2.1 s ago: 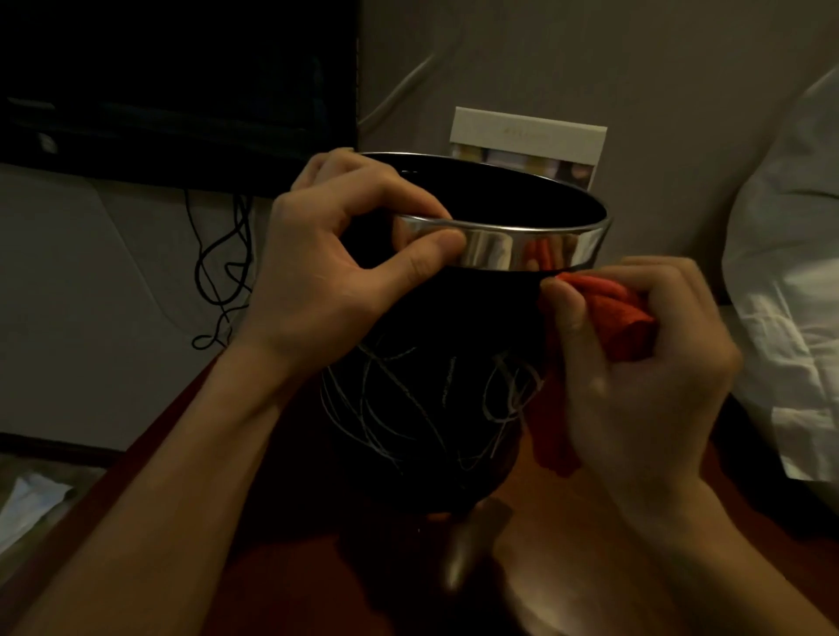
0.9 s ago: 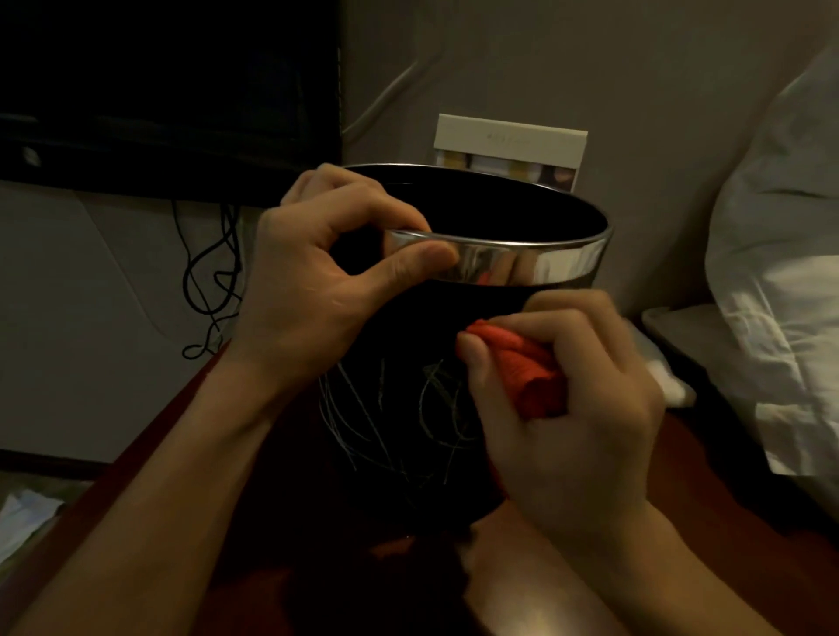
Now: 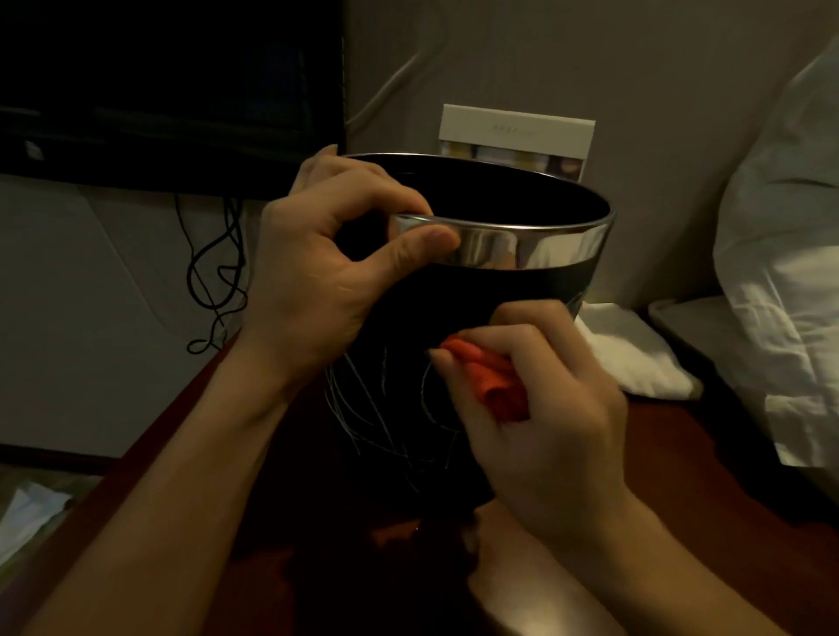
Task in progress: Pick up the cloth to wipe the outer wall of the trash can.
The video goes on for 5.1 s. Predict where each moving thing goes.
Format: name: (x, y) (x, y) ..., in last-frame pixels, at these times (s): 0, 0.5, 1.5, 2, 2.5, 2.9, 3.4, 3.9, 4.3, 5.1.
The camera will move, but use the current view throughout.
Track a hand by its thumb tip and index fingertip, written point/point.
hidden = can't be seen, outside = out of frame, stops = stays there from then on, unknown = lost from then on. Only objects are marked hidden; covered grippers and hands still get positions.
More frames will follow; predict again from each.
red cloth: (492, 382) (516, 343) (509, 362) (556, 341) (569, 339) (604, 317) (556, 344) (570, 334) (540, 345) (508, 349)
left hand: (449, 224)/(432, 205) (468, 218)/(447, 199) (471, 240)/(455, 209) (468, 236)/(449, 210) (440, 216)/(418, 198) (497, 234)/(472, 222) (470, 229)/(448, 210) (461, 219)/(437, 209) stops
right hand: (452, 344)/(475, 338) (470, 308)/(495, 306) (467, 332)/(492, 323) (515, 297)/(536, 301) (537, 283)/(552, 286) (604, 247)/(612, 263) (520, 298)/(541, 303) (535, 286)/(554, 296) (506, 299)/(527, 305) (474, 308)/(495, 313)

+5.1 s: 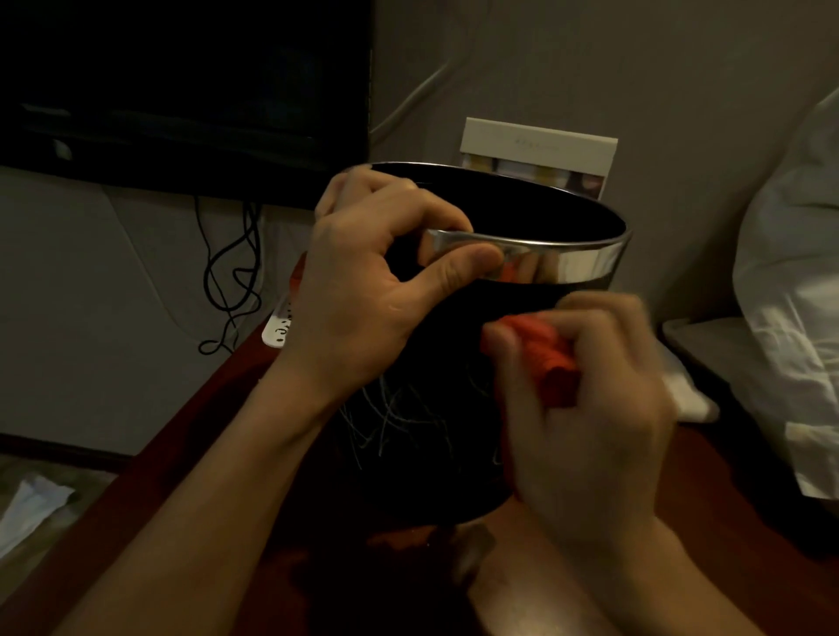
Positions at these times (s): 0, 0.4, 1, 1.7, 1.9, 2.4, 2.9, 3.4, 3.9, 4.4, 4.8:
red cloth: (535, 370) (592, 355) (627, 344) (564, 368) (549, 376) (533, 387) (632, 344) (592, 357) (500, 402) (563, 370) (570, 376)
left hand: (497, 240)/(475, 227) (463, 227)/(445, 226) (475, 240)/(462, 226) (470, 237)/(451, 222) (465, 237)/(448, 221) (498, 246)/(488, 240) (497, 253)/(473, 230) (495, 252)/(471, 229) (491, 254)/(468, 230) (481, 224)/(451, 208) (537, 260)/(497, 244)
right hand: (503, 328)/(522, 333) (575, 285)/(583, 305) (619, 278)/(631, 291) (522, 325)/(545, 325) (512, 333)/(535, 333) (494, 347)/(514, 347) (620, 274)/(639, 299) (564, 302)/(583, 310) (475, 361)/(498, 361) (526, 322)/(549, 330) (544, 315)/(563, 335)

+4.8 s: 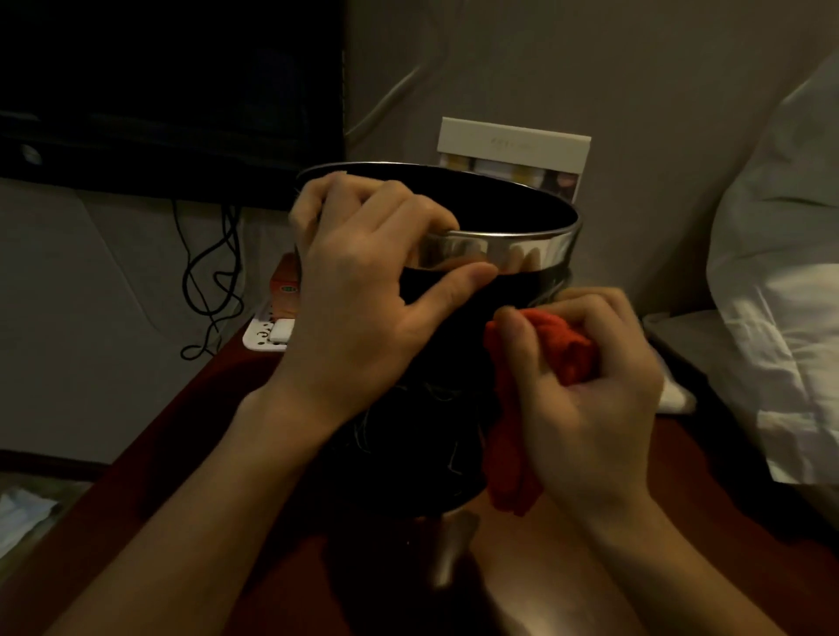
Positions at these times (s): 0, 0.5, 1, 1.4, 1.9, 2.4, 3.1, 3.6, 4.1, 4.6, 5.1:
red cloth: (535, 370) (508, 380) (523, 364) (494, 385) (566, 350) (560, 356) (500, 381) (582, 338) (544, 347) (507, 374) (472, 405)
left hand: (497, 256)/(460, 241) (446, 242)/(407, 228) (450, 243)/(410, 229) (452, 245)/(422, 243) (441, 242)/(407, 229) (436, 239)/(404, 228) (464, 242)/(441, 234) (452, 242)/(428, 210) (452, 243)/(425, 219) stops
right hand: (508, 311)/(528, 330) (471, 342)/(494, 350) (483, 326)/(507, 327) (449, 358)/(472, 357) (539, 299)/(567, 309) (530, 309)/(548, 315) (463, 352)/(481, 346) (566, 285)/(582, 295) (514, 303)/(530, 309) (473, 334)/(492, 333) (442, 370)/(461, 364)

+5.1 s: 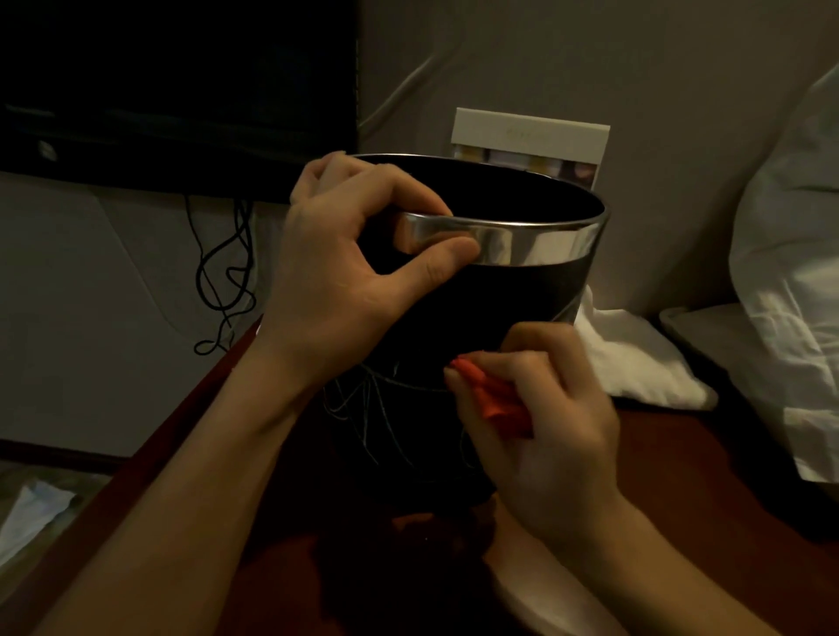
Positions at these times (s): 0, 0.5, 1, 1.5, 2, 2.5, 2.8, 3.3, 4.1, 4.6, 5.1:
black trash can with silver rim: (446, 332) (444, 330) (444, 332) (441, 327) (433, 312) (437, 314) (434, 317) stops
red cloth: (494, 400) (548, 362) (586, 343) (543, 366) (577, 334) (571, 323) (518, 352) (566, 322) (539, 356) (563, 325) (539, 334)
left hand: (479, 233)/(452, 205) (481, 236)/(455, 207) (467, 239)/(438, 207) (506, 252)/(489, 224) (499, 257)/(485, 215) (468, 232)/(434, 209) (463, 235)/(431, 208) (463, 234)/(430, 210) (489, 235)/(487, 203) (476, 233)/(470, 203) (477, 237)/(472, 203)
right hand: (463, 364)/(482, 358) (514, 325)/(531, 319) (554, 298)/(572, 297) (509, 327)/(526, 319) (554, 273)/(575, 288) (547, 266)/(562, 275) (478, 313)/(500, 311) (543, 265)/(564, 273) (509, 306)/(527, 301) (553, 265)/(569, 273) (511, 287)/(531, 293)

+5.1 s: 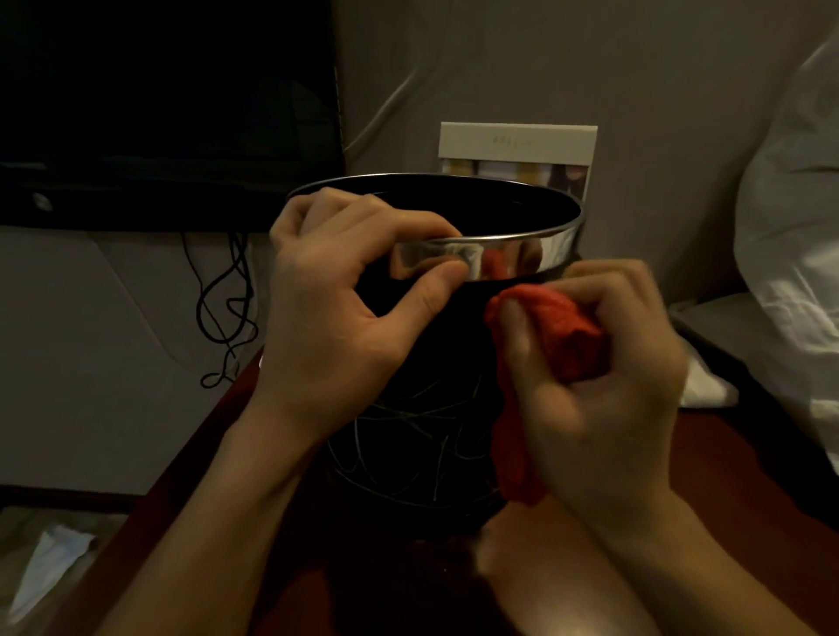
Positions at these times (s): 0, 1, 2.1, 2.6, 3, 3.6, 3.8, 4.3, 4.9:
red cloth: (543, 354) (519, 370) (557, 364) (534, 374) (518, 384) (535, 366) (552, 362) (547, 366) (530, 371)
left hand: (468, 260)/(459, 226) (463, 260)/(454, 230) (519, 248)/(497, 238) (465, 248)/(448, 235) (456, 247)/(439, 235) (453, 248)/(438, 235) (447, 244)/(435, 231) (490, 256)/(478, 232) (426, 242)/(418, 226)
right hand: (508, 307)/(530, 311) (478, 331)/(499, 331) (520, 311)/(543, 316) (493, 327)/(518, 333) (479, 343)/(500, 342) (498, 321)/(518, 325) (521, 310)/(536, 315) (510, 320)/(527, 319) (489, 328)/(509, 330)

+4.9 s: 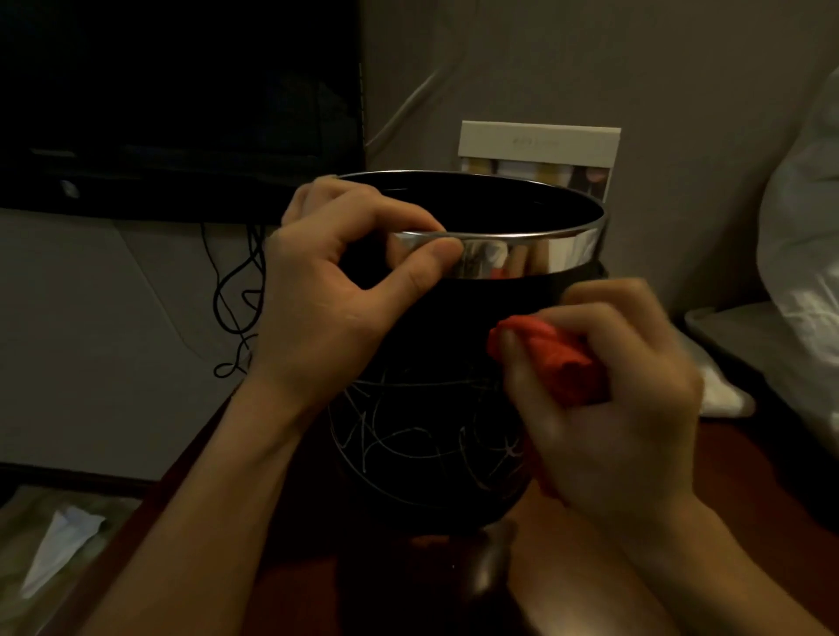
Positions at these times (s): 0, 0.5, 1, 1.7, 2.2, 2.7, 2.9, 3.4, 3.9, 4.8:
red cloth: (549, 370) (561, 359) (542, 378) (573, 362) (509, 405) (504, 408) (553, 378) (484, 423) (605, 362) (494, 424)
left hand: (452, 238)/(445, 221) (457, 238)/(448, 222) (454, 233)/(448, 221) (483, 255)/(472, 225) (479, 257)/(468, 224) (478, 254)/(471, 225) (480, 255)/(468, 226) (480, 255)/(468, 226) (480, 258)/(498, 222) (477, 255)/(471, 218)
right hand: (510, 326)/(530, 328) (524, 318)/(545, 313) (501, 338)/(519, 326) (537, 325)/(553, 310) (481, 371)/(498, 350) (477, 375)/(491, 354) (520, 344)/(536, 323) (454, 399)/(467, 368) (584, 311)/(588, 301) (470, 394)/(484, 370)

